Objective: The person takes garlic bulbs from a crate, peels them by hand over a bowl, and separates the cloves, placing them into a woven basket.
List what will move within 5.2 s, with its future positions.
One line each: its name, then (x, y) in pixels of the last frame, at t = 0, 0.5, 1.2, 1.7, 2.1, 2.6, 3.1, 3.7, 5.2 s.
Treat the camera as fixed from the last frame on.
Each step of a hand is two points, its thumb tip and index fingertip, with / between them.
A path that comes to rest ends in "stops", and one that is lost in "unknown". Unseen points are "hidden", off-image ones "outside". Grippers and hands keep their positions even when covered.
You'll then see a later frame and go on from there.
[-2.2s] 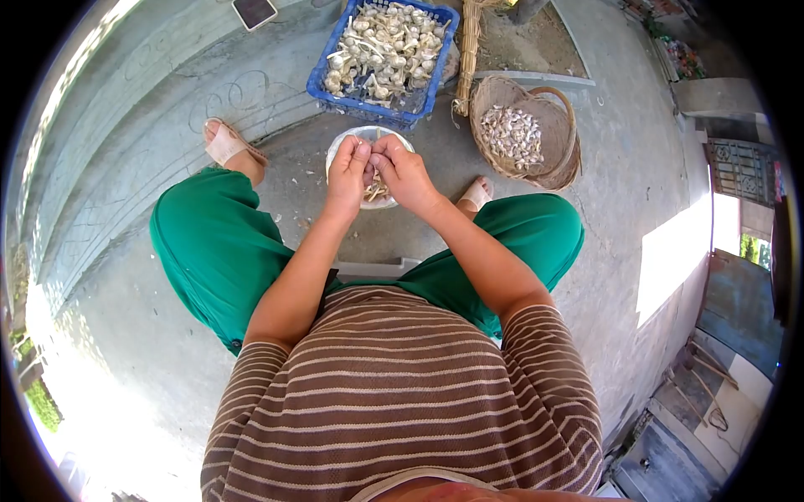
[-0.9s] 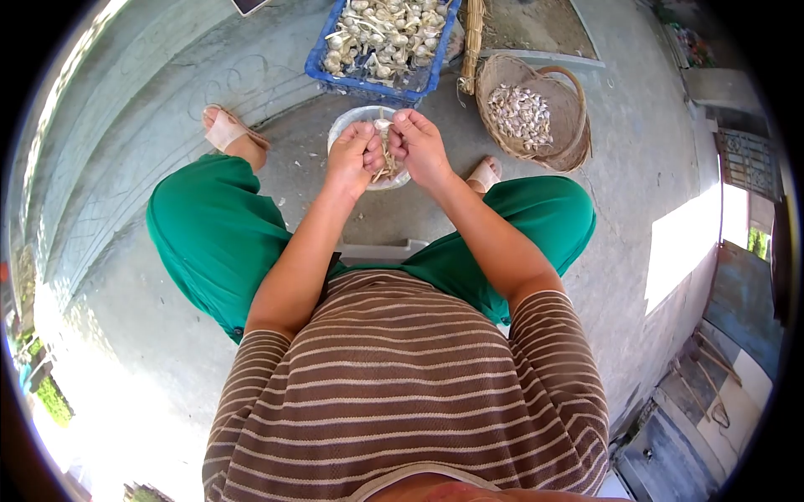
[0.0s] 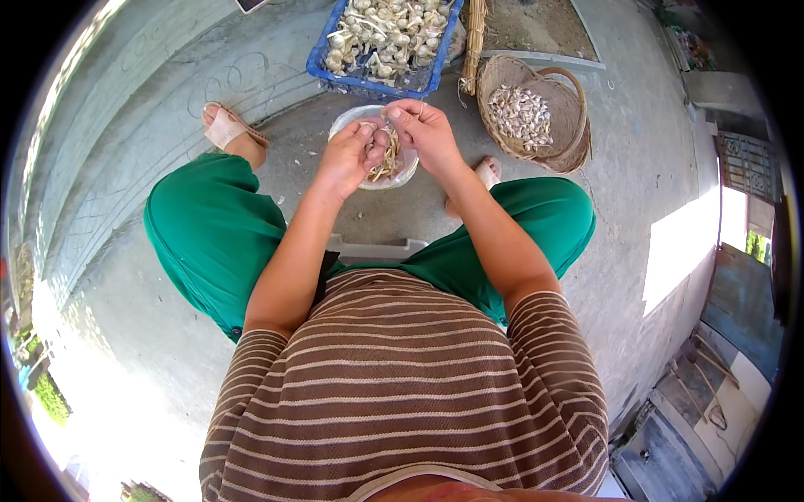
split garlic bulb cloves: (383, 124) (377, 129) (368, 128) (379, 148) (527, 110) hidden hidden hidden hidden
small garlic bulb with thin stem: hidden hidden hidden hidden hidden (380, 67) (363, 88) (380, 140) (377, 149)
left hand: (368, 127)/(380, 125) (370, 121)/(380, 133) (332, 112)/(370, 106) (365, 126)/(375, 131) (373, 138)/(372, 129) (376, 129)/(368, 115) (357, 108)/(355, 100) (376, 149)/(376, 133) (372, 150)/(376, 146)
right hand: (394, 115)/(385, 111) (374, 138)/(376, 123) (379, 130)/(376, 127) (385, 138)/(388, 140) (541, 112)/(528, 104) (381, 65)/(375, 60) (371, 86)/(373, 72) (390, 139)/(388, 139) (386, 136)/(386, 129)

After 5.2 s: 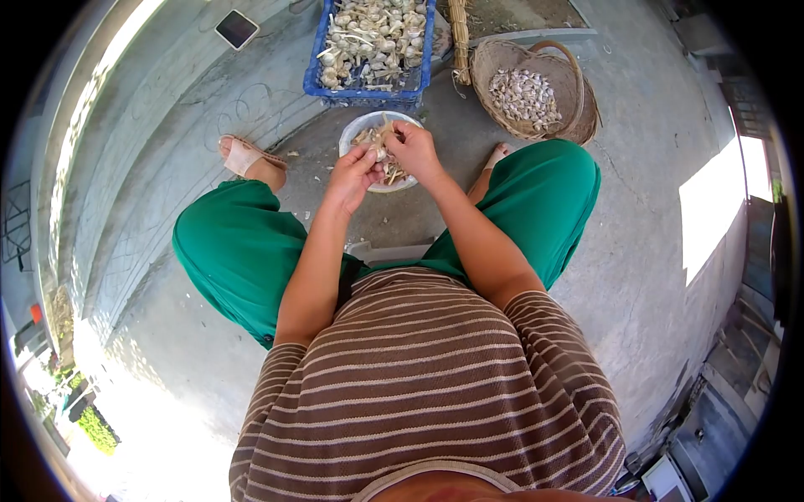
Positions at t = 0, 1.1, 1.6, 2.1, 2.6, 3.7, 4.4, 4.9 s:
right hand: (385, 137)/(384, 131) (378, 143)/(371, 143) (378, 145)/(371, 142) (383, 142)/(373, 139) (379, 145)/(375, 135) (374, 154)/(374, 140) (379, 151)/(378, 146) (379, 146)/(382, 141)

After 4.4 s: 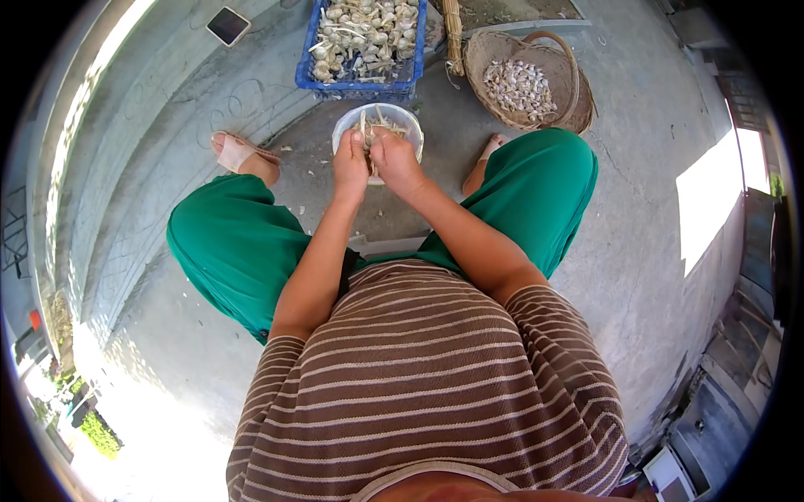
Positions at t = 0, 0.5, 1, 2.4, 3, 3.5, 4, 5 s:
left hand: (356, 135)/(365, 136) (358, 132)/(367, 134) (362, 130)/(374, 134) (365, 132)/(362, 125) (370, 128)/(375, 133) (377, 140)/(378, 134) (378, 141)/(377, 133) (359, 130)/(361, 126)
right hand: (371, 141)/(371, 136) (372, 136)/(375, 131) (371, 136)/(375, 129) (381, 126)/(375, 127) (381, 121)/(377, 124) (390, 125)/(388, 131) (384, 125)/(385, 131) (384, 124)/(379, 122)

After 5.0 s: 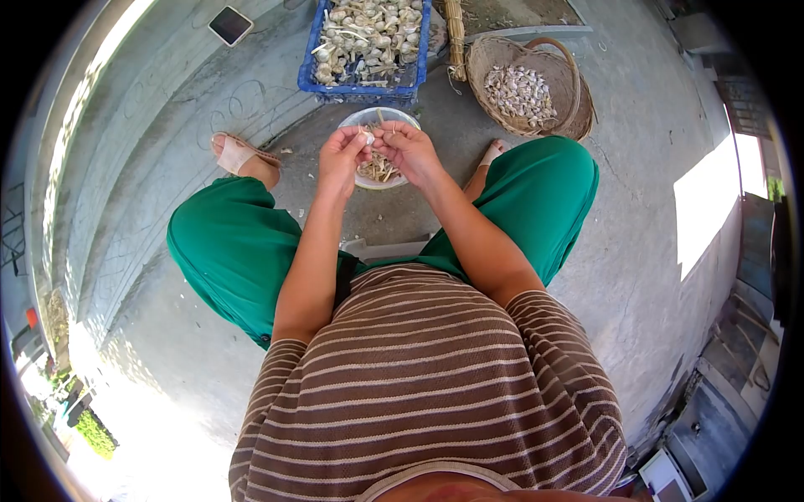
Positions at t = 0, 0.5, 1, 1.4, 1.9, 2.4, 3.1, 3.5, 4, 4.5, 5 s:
small garlic bulb with thin stem: (369, 138) (373, 139) (376, 136) (375, 139) (388, 145) (504, 84) hidden hidden hidden hidden hidden
garlic bulb with thick stem: hidden hidden hidden hidden hidden hidden (378, 48) (383, 85) (385, 143) (371, 149) (375, 150)
left hand: (363, 135)/(365, 131) (368, 137)/(372, 130) (366, 134)/(368, 128) (370, 137)/(372, 133) (390, 147)/(390, 136) (377, 126)/(380, 120) (362, 114)/(371, 117) (354, 112)/(359, 107) (373, 135)/(379, 136) (378, 152)/(372, 136) (380, 156)/(371, 134)
right hand: (388, 130)/(382, 128) (376, 135)/(379, 136) (389, 126)/(387, 128) (377, 134)/(379, 138) (399, 130)/(390, 131) (518, 78)/(496, 74) (375, 51)/(378, 46) (383, 83)/(383, 79) (394, 129)/(380, 139) (383, 139)/(378, 140) (383, 138)/(383, 142)

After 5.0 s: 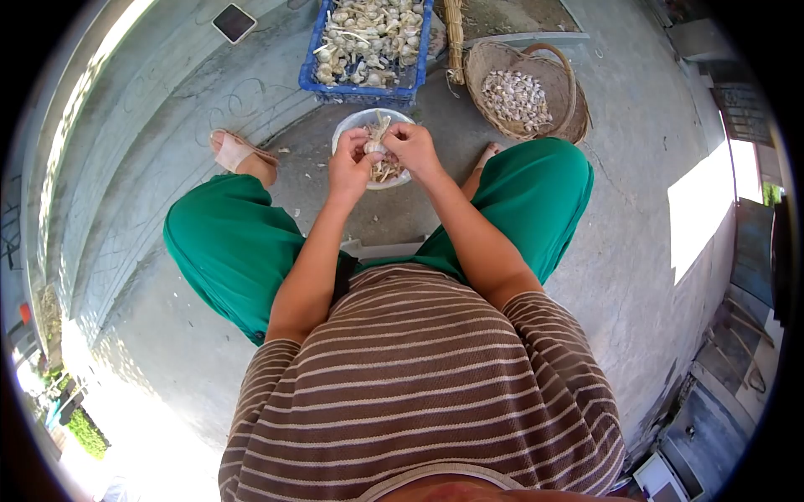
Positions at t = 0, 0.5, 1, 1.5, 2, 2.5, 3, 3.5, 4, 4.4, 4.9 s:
garlic bulb with thick stem: (374, 148) (370, 139) (373, 141) (369, 141) (370, 136) (375, 139) (380, 145) (373, 134) (377, 137) stops
left hand: (379, 154)/(371, 133) (372, 147)/(367, 132) (369, 145)/(369, 135) (363, 140)/(366, 134) (363, 138)/(365, 128) (374, 151)/(367, 129) (379, 153)/(371, 138) (368, 140)/(364, 135) (363, 137)/(363, 132) (350, 133)/(364, 133) (363, 133)/(367, 130)

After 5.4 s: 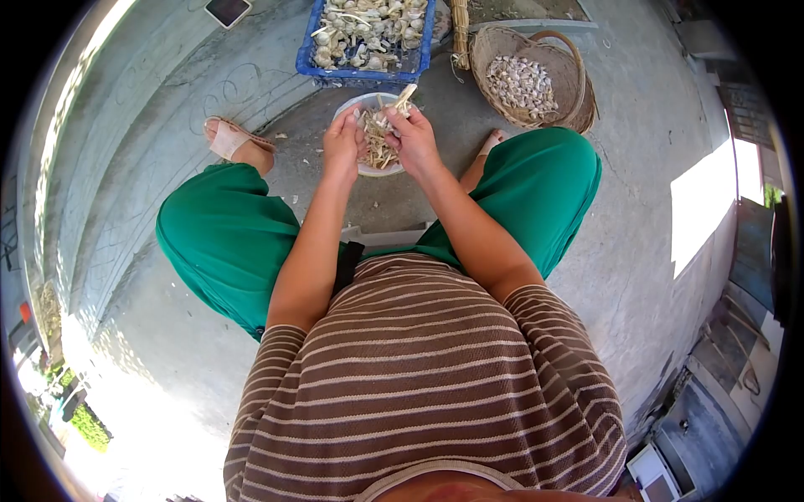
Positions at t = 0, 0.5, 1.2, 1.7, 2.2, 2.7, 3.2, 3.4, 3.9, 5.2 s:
garlic bulb with thick stem: (394, 117) (387, 113) (386, 115) (386, 114) (386, 116) (392, 106) (384, 114) (392, 106) (386, 122) (376, 116)
left hand: (357, 122)/(362, 110) (377, 121)/(375, 117) (372, 120)/(374, 122) (375, 114)/(373, 116) (359, 115)/(364, 114) (353, 123)/(354, 117) (359, 108)/(363, 117) (342, 106)/(349, 115) (364, 118)/(365, 121) (369, 117)/(369, 107)
right hand: (391, 111)/(388, 109) (384, 113)/(384, 108) (390, 111)/(387, 109) (385, 112)/(385, 107) (398, 107)/(394, 103) (408, 99)/(402, 93) (394, 102)/(388, 98) (396, 102)/(388, 101) (422, 93)/(383, 94) (387, 108)/(384, 107)

